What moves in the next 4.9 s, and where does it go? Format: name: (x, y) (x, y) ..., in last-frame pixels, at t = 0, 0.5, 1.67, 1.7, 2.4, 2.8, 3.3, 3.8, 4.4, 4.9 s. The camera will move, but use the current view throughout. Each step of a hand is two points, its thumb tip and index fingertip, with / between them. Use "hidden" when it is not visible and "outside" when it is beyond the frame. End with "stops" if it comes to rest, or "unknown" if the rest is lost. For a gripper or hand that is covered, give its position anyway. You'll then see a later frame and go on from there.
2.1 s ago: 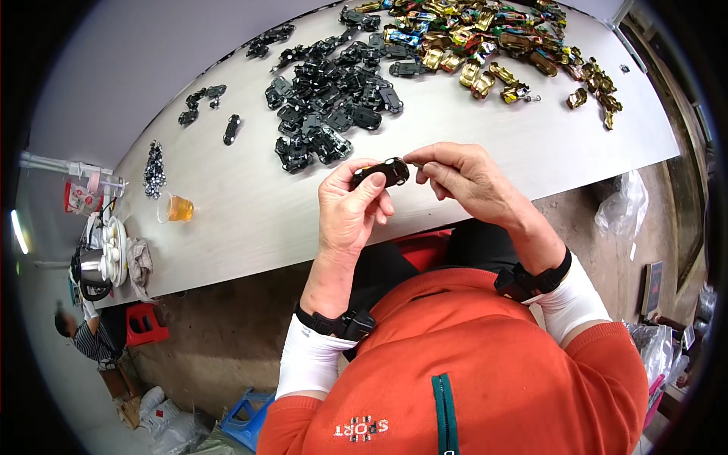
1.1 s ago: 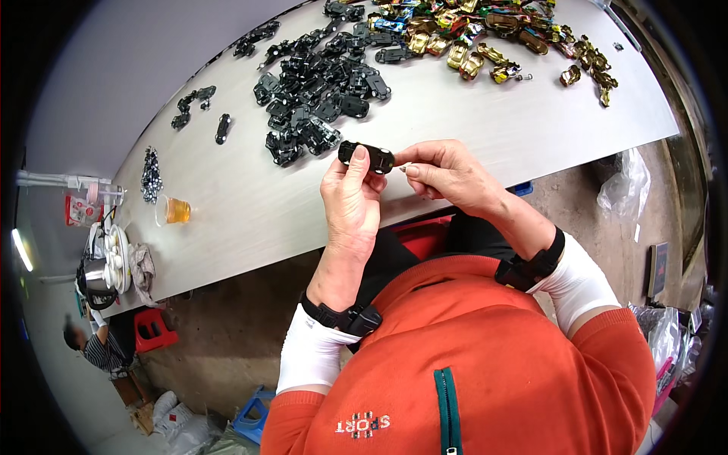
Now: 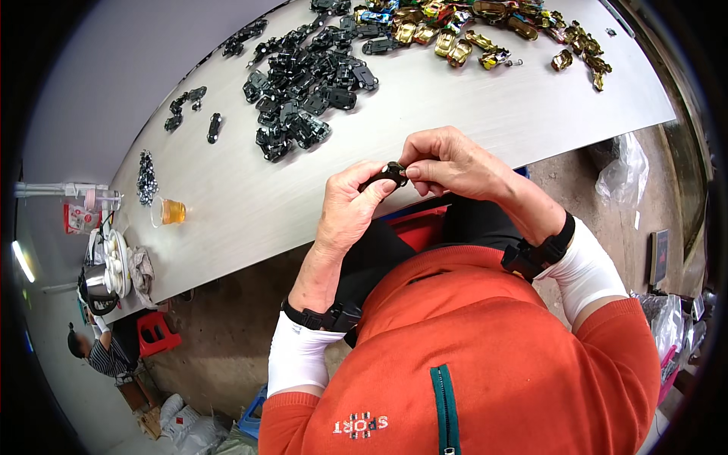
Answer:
assembled toy car with black underside: (387, 175) (418, 221) hidden hidden hidden hidden hidden hidden hidden hidden
small black-handled screwdriver: (405, 173) (490, 134) (457, 125) (457, 129) (447, 143) (447, 153) hidden hidden hidden (416, 150)
red and gold toy car shell: hidden hidden (411, 106) (411, 110) (422, 119) (424, 130) (406, 150) (388, 146) (393, 142) (376, 148)
black toy car chassis: hidden hidden hidden hidden hidden hidden (355, 140) (346, 143) (353, 157) (362, 153)
left hand: (393, 183)/(398, 171) (417, 226)/(422, 224) (375, 106)/(392, 102) (376, 110)/(391, 106) (419, 140)/(407, 125) (316, 132)/(298, 138) (349, 152)/(343, 131) (344, 155)/(335, 126) (348, 164)/(343, 136) (363, 168)/(359, 141)
right hand: (407, 172)/(407, 178) (480, 106)/(466, 112) (437, 90)/(430, 97) (437, 93)/(430, 101) (430, 109)/(425, 102) (428, 127)/(421, 114) (410, 144)/(396, 134) (398, 135)/(379, 132) (392, 152)/(387, 121) (381, 169)/(376, 131)

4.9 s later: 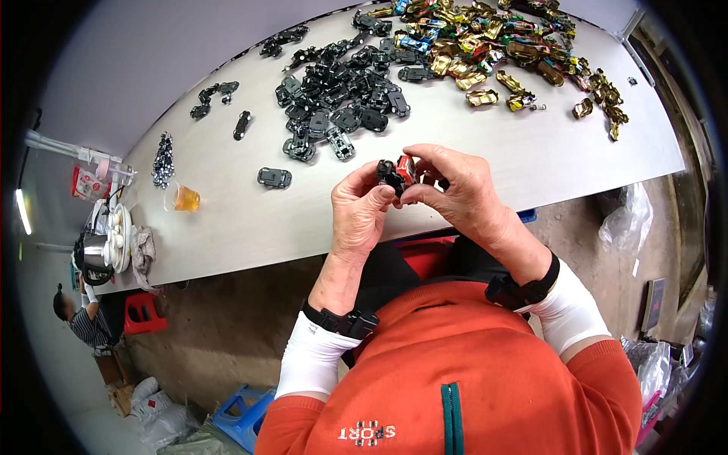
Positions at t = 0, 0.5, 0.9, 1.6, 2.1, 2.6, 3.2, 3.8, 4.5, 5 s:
small black-handled screwdriver: (441, 182) (432, 189) (438, 185) hidden hidden (434, 186) hidden hidden (429, 206) (426, 202)
red and gold toy car shell: (405, 174) (400, 180) (403, 174) (406, 181) (410, 179) hidden hidden hidden hidden (408, 192)
black toy car chassis: (389, 176) (388, 180) (388, 178) (399, 184) (415, 185) (389, 184) (394, 187) (394, 184) (392, 174) (402, 200)
left hand: (389, 190)/(388, 164) (384, 184)/(395, 164) (384, 186)/(391, 162) (404, 193)/(400, 169) (419, 188)/(408, 160) (380, 179)/(383, 171) (392, 182)/(390, 178) (391, 175)/(388, 175) (393, 169)/(389, 164) (406, 206)/(415, 194)
right hand: (406, 194)/(408, 158) (402, 203)/(402, 155) (407, 198)/(406, 153) (412, 203)/(410, 173) (416, 206)/(409, 160) (435, 189)/(421, 180) (422, 191)/(415, 187) (418, 189)/(414, 185) (413, 191)/(412, 190) (431, 199)/(423, 196)

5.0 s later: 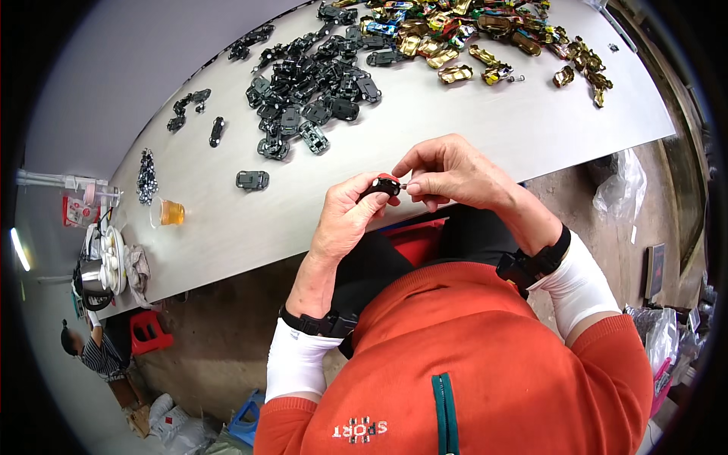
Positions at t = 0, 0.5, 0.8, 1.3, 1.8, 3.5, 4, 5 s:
black toy car chassis: (381, 188) (387, 193) (392, 188) (414, 202) hidden hidden hidden hidden
black toy car chassis: (314, 138) (314, 138) (314, 138) (314, 138) (314, 138) (342, 163) (344, 171) (342, 175)
yellow and gold toy car shell: (455, 74) (455, 74) (455, 74) (455, 74) (455, 74) (455, 74) (425, 107) (404, 97)
left hand: (385, 193)/(394, 179) (393, 196)/(402, 184) (395, 192)/(406, 185) (420, 210)/(430, 209) (414, 215)/(407, 210) (331, 160)/(338, 149) (331, 175)/(341, 155) (329, 179)/(335, 161)
right hand: (409, 183)/(401, 181) (409, 188)/(408, 190) (412, 177)/(407, 185) (434, 201)/(436, 199) (475, 179)/(469, 177) (425, 117)/(422, 104) (430, 97)/(429, 100) (424, 99)/(422, 79)

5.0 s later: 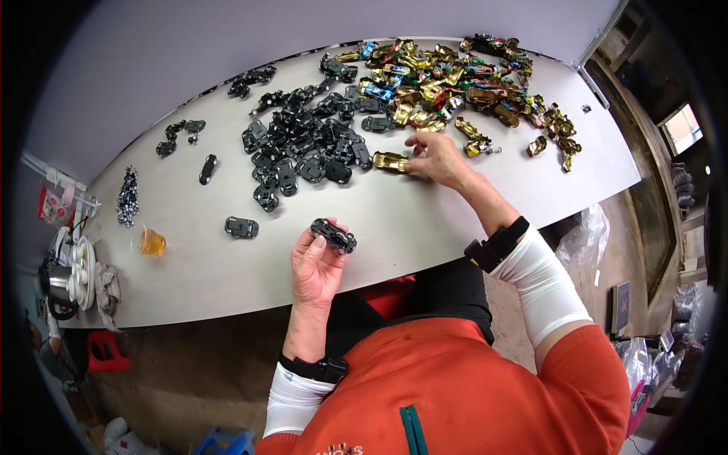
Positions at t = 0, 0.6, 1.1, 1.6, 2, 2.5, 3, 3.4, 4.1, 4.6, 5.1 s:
small black-handled screwdriver: hidden hidden hidden (395, 203) hidden hidden hidden hidden (408, 212) (399, 222) hidden
black toy car chassis: (333, 235) (370, 237) (382, 239) (360, 243) (353, 226) (352, 229) (350, 230) (353, 229) (353, 232) (358, 233) (356, 239)
yellow and gold toy car shell: (391, 163) (394, 221) (390, 218) (369, 220) (392, 201) (389, 209) (400, 211) (385, 190) (385, 217) (376, 224) (364, 236)
left hand: (320, 238)/(327, 221) (368, 241)/(365, 218) (371, 237)/(375, 212) (346, 234)/(365, 214) (335, 226)/(350, 207) (337, 230)/(350, 211) (336, 230)/(350, 213) (338, 232)/(351, 215) (340, 233)/(350, 214) (351, 235)/(354, 215) (361, 246)/(356, 220)
right hand: (409, 166)/(409, 146) (398, 195)/(393, 191) (391, 190)/(393, 186) (373, 221)/(370, 210) (393, 212)/(393, 197) (396, 219)/(398, 205) (409, 219)/(393, 200) (429, 186)/(424, 175) (386, 220)/(382, 213) (381, 234)/(379, 226) (375, 250)/(368, 228)

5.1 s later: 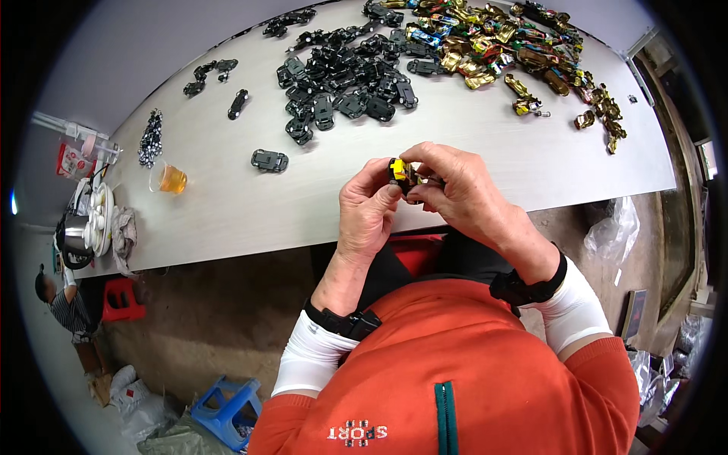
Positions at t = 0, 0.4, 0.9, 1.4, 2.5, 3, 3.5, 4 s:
small black-handled screwdriver: hidden hidden hidden (437, 192) (467, 190) (437, 202) hidden hidden
black toy car chassis: (396, 177) (408, 181) hidden hidden (400, 187) (409, 199) (409, 190) (402, 172)
yellow and gold toy car shell: (404, 175) (402, 172) (398, 174) (388, 181) hidden hidden hidden hidden
left hand: (400, 187)/(396, 159) (404, 188)/(403, 157) (391, 184)/(385, 146) (380, 191)/(373, 160) (402, 184)/(407, 180) (409, 197)/(414, 193) (413, 190)/(415, 187) (410, 170)/(405, 172)
right hand: (414, 192)/(410, 166) (419, 189)/(400, 159) (411, 197)/(415, 164) (407, 206)/(409, 173) (444, 168)/(432, 182) (442, 202)/(431, 206) (436, 192)/(431, 194) (430, 192)/(425, 198)

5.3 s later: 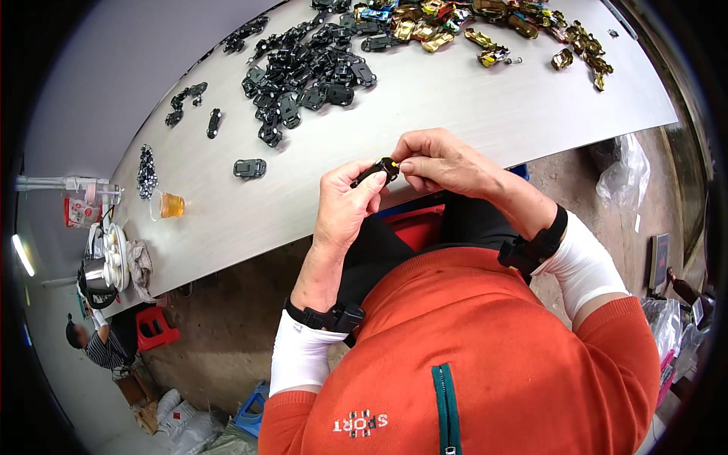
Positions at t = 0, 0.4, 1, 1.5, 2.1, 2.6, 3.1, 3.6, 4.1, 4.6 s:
black toy car chassis: (250, 168) (250, 168) (250, 168) (250, 168) (250, 168) (249, 163) (248, 158) (330, 148) (315, 152) (328, 156)
black toy car chassis: (377, 174) (392, 182) hidden hidden hidden hidden hidden hidden hidden hidden
yellow and gold toy car shell: (394, 166) (408, 171) hidden hidden hidden hidden hidden hidden hidden hidden
yellow and gold toy car shell: (493, 56) (493, 56) (491, 58) (439, 52) (389, 77) (396, 81) (384, 120) (356, 150) (382, 123) (399, 127)
left hand: (385, 174)/(389, 164) (400, 187)/(405, 176) (408, 226)/(399, 208) (406, 168)/(407, 154) (406, 95)/(403, 96) (276, 175)/(267, 160) (256, 168)/(258, 159) (321, 157)/(329, 142) (302, 153)/(313, 134) (315, 161)/(321, 137)
right hand: (404, 169)/(405, 175) (423, 162)/(414, 169) (509, 71)/(504, 59) (446, 59)/(451, 59) (394, 86)/(397, 74) (400, 98)/(400, 88) (383, 123)/(378, 120) (354, 145)/(351, 152) (378, 137)/(383, 120) (403, 137)/(401, 105)

